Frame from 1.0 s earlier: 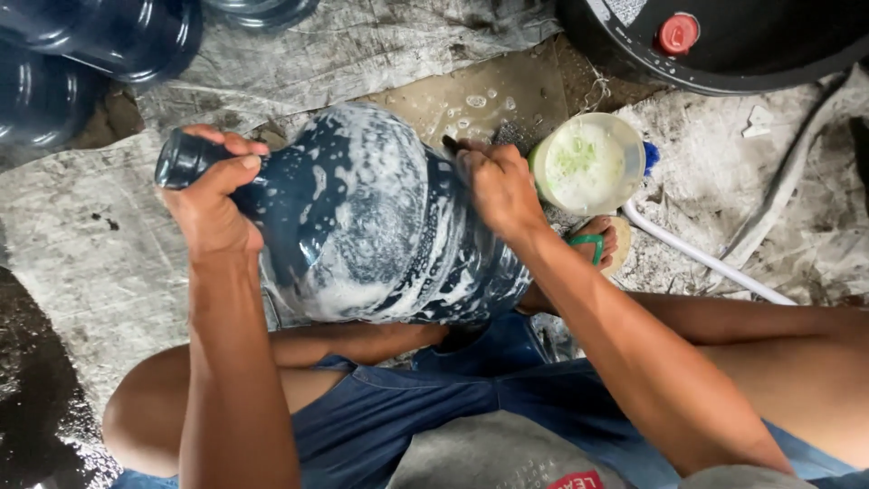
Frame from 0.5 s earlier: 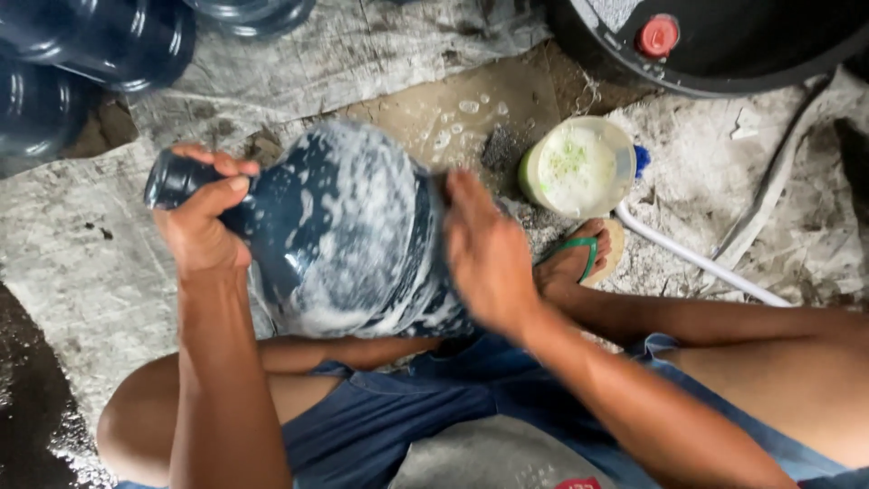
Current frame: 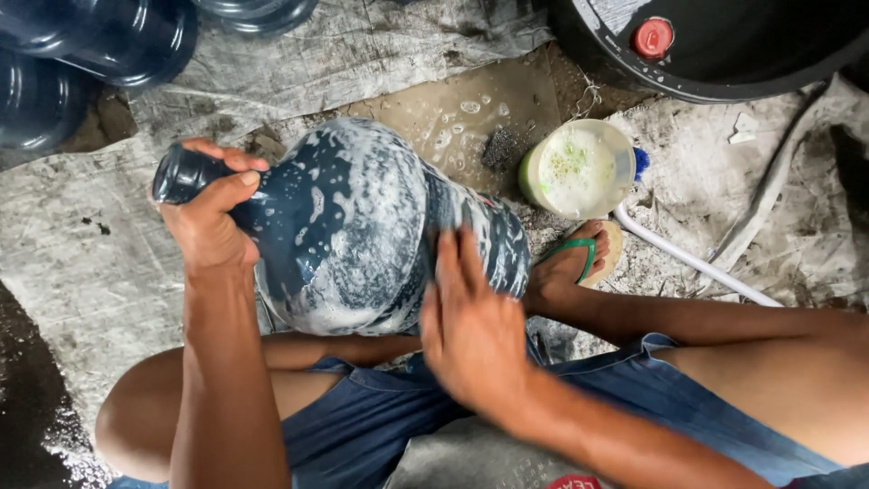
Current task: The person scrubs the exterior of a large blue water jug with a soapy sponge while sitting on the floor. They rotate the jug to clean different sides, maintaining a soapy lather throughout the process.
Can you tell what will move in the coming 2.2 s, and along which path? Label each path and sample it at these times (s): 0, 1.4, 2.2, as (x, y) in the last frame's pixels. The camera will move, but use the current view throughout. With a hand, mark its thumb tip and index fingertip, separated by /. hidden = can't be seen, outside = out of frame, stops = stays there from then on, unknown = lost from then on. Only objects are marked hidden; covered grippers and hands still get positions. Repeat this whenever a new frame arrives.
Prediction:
dark scrubbing sponge: (443, 247) (459, 180) (456, 278)
left hand: (252, 179)/(221, 159) (234, 174)/(205, 157) (238, 178)/(211, 164)
right hand: (431, 277)/(448, 222) (455, 202)/(465, 167) (457, 301)/(470, 253)

